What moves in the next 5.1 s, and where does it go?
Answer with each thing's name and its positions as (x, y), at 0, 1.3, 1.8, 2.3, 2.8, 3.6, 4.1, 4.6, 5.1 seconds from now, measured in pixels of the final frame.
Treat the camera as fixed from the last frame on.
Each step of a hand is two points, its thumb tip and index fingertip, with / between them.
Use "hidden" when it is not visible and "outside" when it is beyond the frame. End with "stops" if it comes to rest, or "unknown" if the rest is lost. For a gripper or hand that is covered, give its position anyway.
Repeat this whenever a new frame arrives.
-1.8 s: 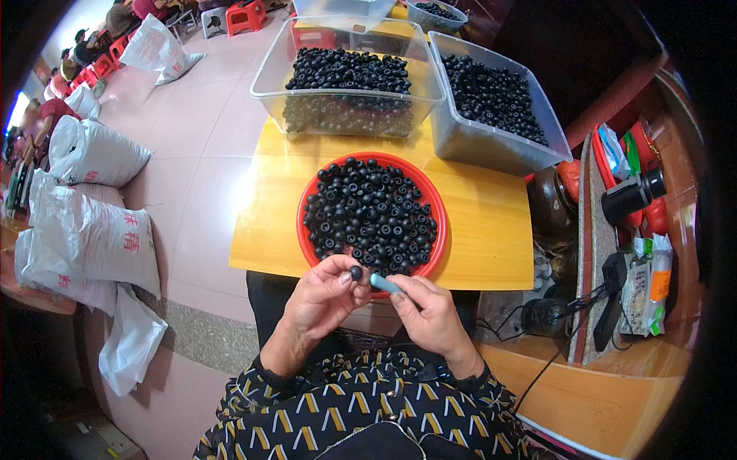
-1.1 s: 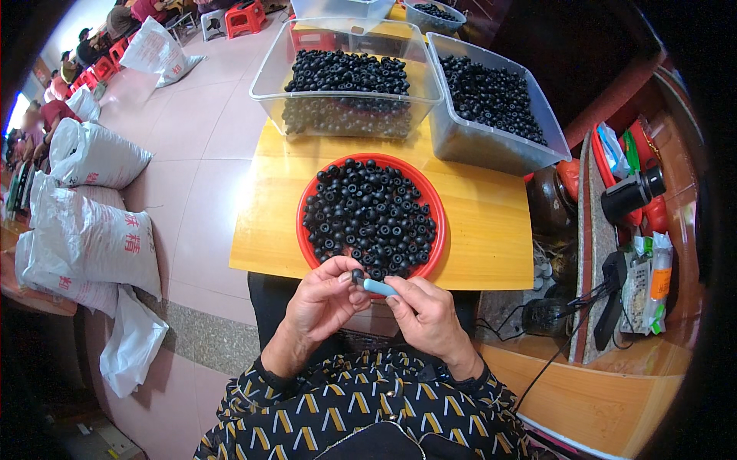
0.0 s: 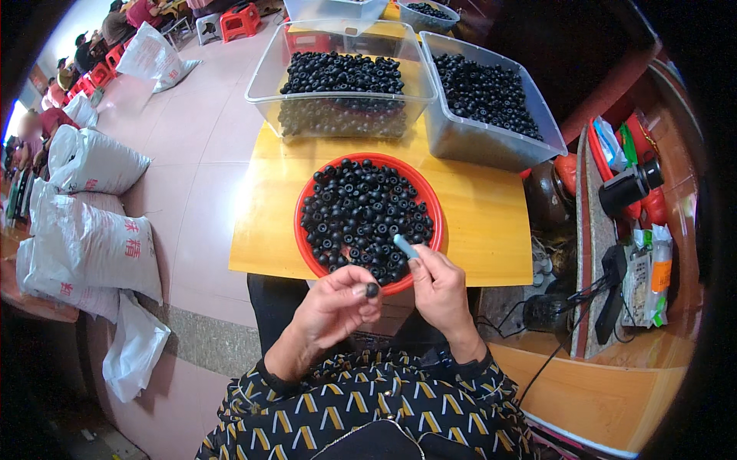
light blue trimming tool: (407, 247) (423, 264) (405, 263) (400, 267) (399, 266) (383, 281) (376, 287) (377, 286) (380, 271)
black plastic bead: hidden hidden hidden hidden (353, 235) (350, 271) (354, 273) (356, 276) (350, 286)
left hand: (359, 291)/(369, 284) (338, 131)/(342, 119) (324, 233)/(330, 223) (332, 234)/(343, 225) (354, 245)/(361, 229) (340, 273)/(350, 260) (341, 272)/(351, 261) (344, 272)/(353, 264) (344, 290)/(355, 281)
right hand: (411, 263)/(412, 248) (419, 276)/(407, 276) (405, 276)/(395, 280) (400, 281)/(388, 283) (401, 280)/(388, 282) (389, 293)/(387, 272) (381, 301)/(383, 277) (385, 299)/(386, 276) (393, 283)/(392, 263)

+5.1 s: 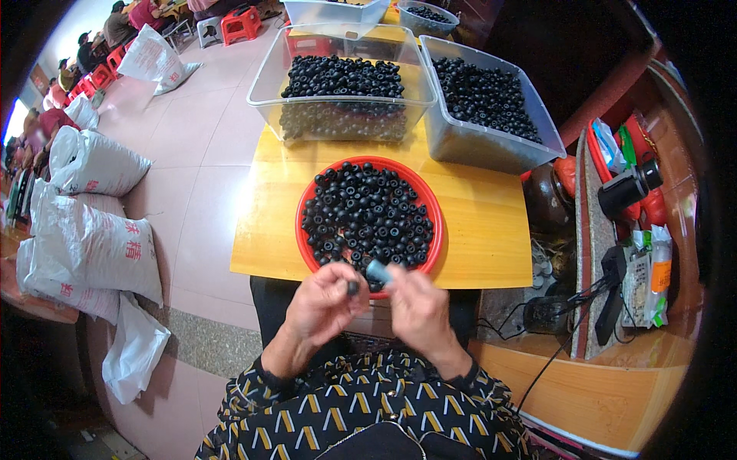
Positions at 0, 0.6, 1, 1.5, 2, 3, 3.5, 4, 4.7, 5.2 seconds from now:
light blue trimming tool: (381, 273) (386, 273) (387, 272) (404, 259) (397, 266) (386, 271) (390, 272) (388, 273) (379, 293) (380, 287)
black plastic bead: (352, 287) (367, 290) (370, 289) (360, 205) hidden hidden hidden hidden hidden hidden
black plastic bead: hidden hidden hidden hidden hidden (351, 258) (366, 282) (369, 286) (359, 280) (357, 279)
left hand: (346, 291)/(357, 283) (358, 289)/(368, 278) (358, 287)/(368, 275) (349, 196)/(359, 192) (317, 212)/(313, 202) (343, 260)/(350, 246) (353, 284)/(358, 269) (356, 287)/(364, 275) (344, 280)/(351, 270) (345, 277)/(352, 267)
right hand: (394, 284)/(393, 265) (371, 290)/(373, 284) (376, 288)/(375, 282) (399, 276)/(393, 277) (399, 280)/(390, 284) (393, 284)/(384, 281) (378, 286)/(378, 278) (375, 286)/(375, 279) (388, 306)/(389, 284) (389, 298)/(390, 277)

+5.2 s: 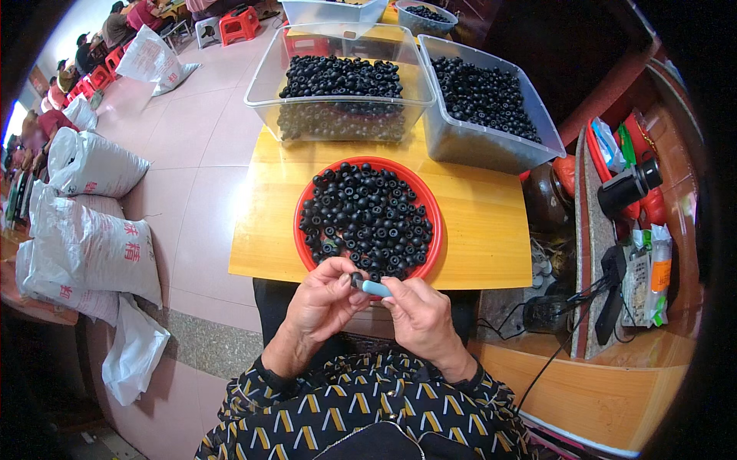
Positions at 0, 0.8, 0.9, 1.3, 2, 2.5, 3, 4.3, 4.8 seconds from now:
light blue trimming tool: (379, 289) (383, 275) (384, 275) (388, 276) (374, 289) (375, 289) (377, 287) (393, 274) (419, 266)
black plastic bead: (356, 281) (363, 287) (365, 288) (354, 274) (351, 275) (353, 277) (355, 278) (378, 290) hidden
left hand: (343, 279)/(350, 269) (352, 286)/(361, 277) (353, 286)/(362, 277) (342, 280)/(351, 263) (338, 271)/(347, 263) (341, 270)/(348, 267) (342, 271)/(351, 267) (371, 282)/(379, 282) (328, 134)/(329, 125)
right hand: (388, 300)/(389, 279) (369, 288)/(365, 279) (372, 288)/(366, 278) (393, 289)/(387, 274) (385, 302)/(383, 278) (387, 301)/(384, 278) (389, 301)/(389, 277) (383, 286)/(379, 276) (412, 279)/(407, 276)

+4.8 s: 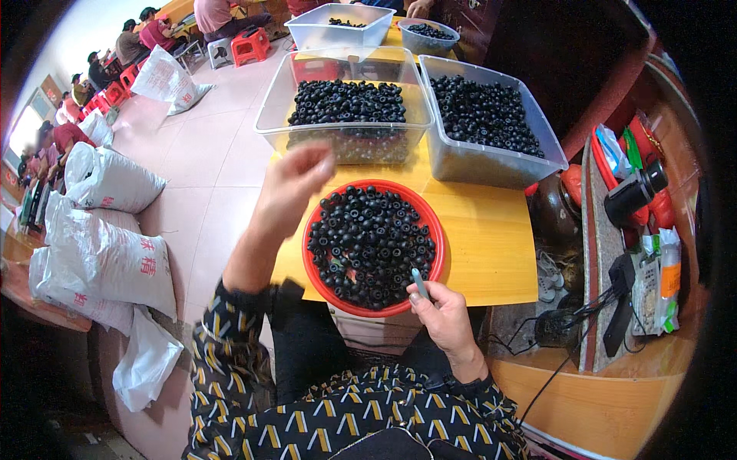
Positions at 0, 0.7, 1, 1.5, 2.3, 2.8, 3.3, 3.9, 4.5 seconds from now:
light blue trimming tool: (420, 284) (402, 292) (400, 295) (400, 297) (382, 307) (379, 306) (395, 282) (387, 291) (384, 293)
black plastic bead: hidden hidden hidden (343, 260) (355, 293) (356, 297) (360, 308) (369, 309) (359, 295)
left hand: (329, 160)/(331, 151) (318, 253)/(321, 242) (321, 252)/(326, 236) (337, 256)/(340, 251) (345, 296)/(349, 282) (346, 299)/(351, 286) (350, 309)/(360, 302) (361, 308)/(368, 298) (353, 299)/(366, 285)
right hand: (413, 296)/(410, 293) (396, 304)/(393, 301) (393, 307)/(390, 301) (394, 307)/(391, 300) (385, 316)/(386, 302) (389, 316)/(388, 300) (403, 292)/(403, 281) (375, 307)/(374, 297) (383, 309)/(381, 291)

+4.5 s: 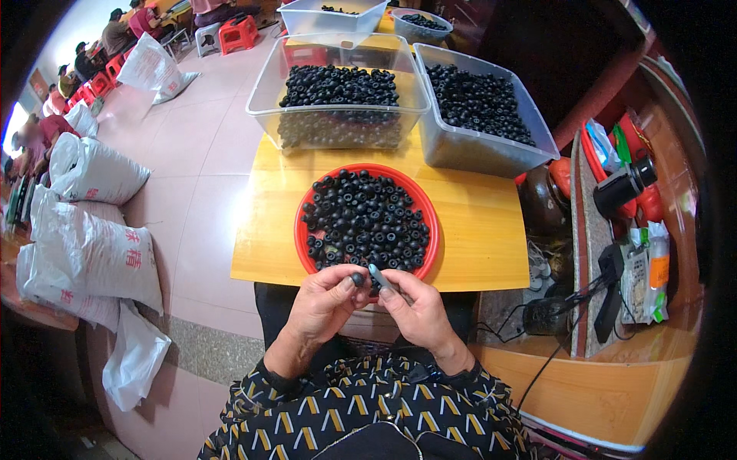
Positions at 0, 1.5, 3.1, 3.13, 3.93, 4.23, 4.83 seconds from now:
black plastic bead: (357, 279) (376, 293) hidden hidden hidden hidden hidden
black plastic bead: hidden hidden (338, 267) (338, 269) (350, 275) (350, 281) (360, 289)
left hand: (350, 284)/(363, 270) (368, 290)/(373, 281) (328, 272)/(334, 259) (329, 273)/(335, 261) (337, 276)/(346, 264) (338, 280)/(347, 269) (349, 289)/(360, 285)
right hand: (381, 294)/(377, 276) (382, 293)/(376, 278) (386, 301)/(384, 290) (386, 300)/(384, 288) (381, 301)/(383, 282) (381, 302)/(382, 282) (392, 279)/(391, 269)

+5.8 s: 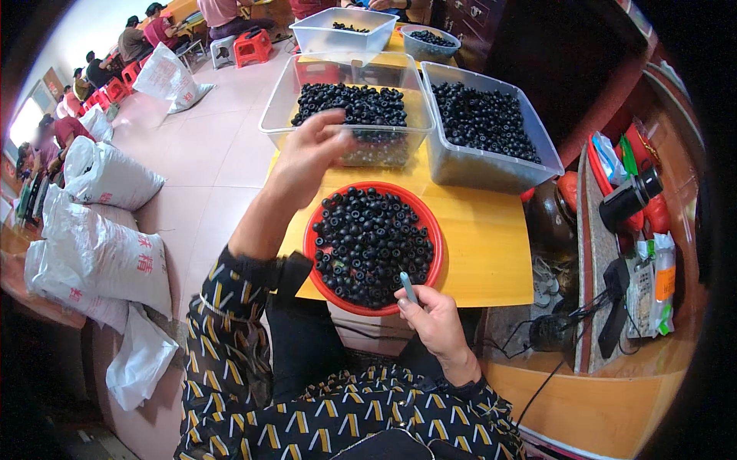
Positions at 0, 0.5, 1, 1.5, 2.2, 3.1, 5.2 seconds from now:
light blue trimming tool: (409, 289) (402, 294) (397, 280) (395, 282) (373, 313) (400, 284) (376, 310)
black plastic bead: hidden hidden (376, 296) (362, 291) (345, 300) (366, 320) (355, 299)
left hand: (340, 133)/(346, 125) (313, 235)/(319, 219) (369, 305)/(375, 286) (369, 300)/(370, 285) (333, 301)/(339, 291) (355, 319)/(365, 313) (343, 295)/(351, 290)
right hand: (401, 302)/(396, 299) (395, 308)/(390, 304) (389, 294)/(385, 291) (391, 295)/(386, 296) (380, 324)/(380, 307) (403, 298)/(405, 285) (386, 322)/(387, 305)

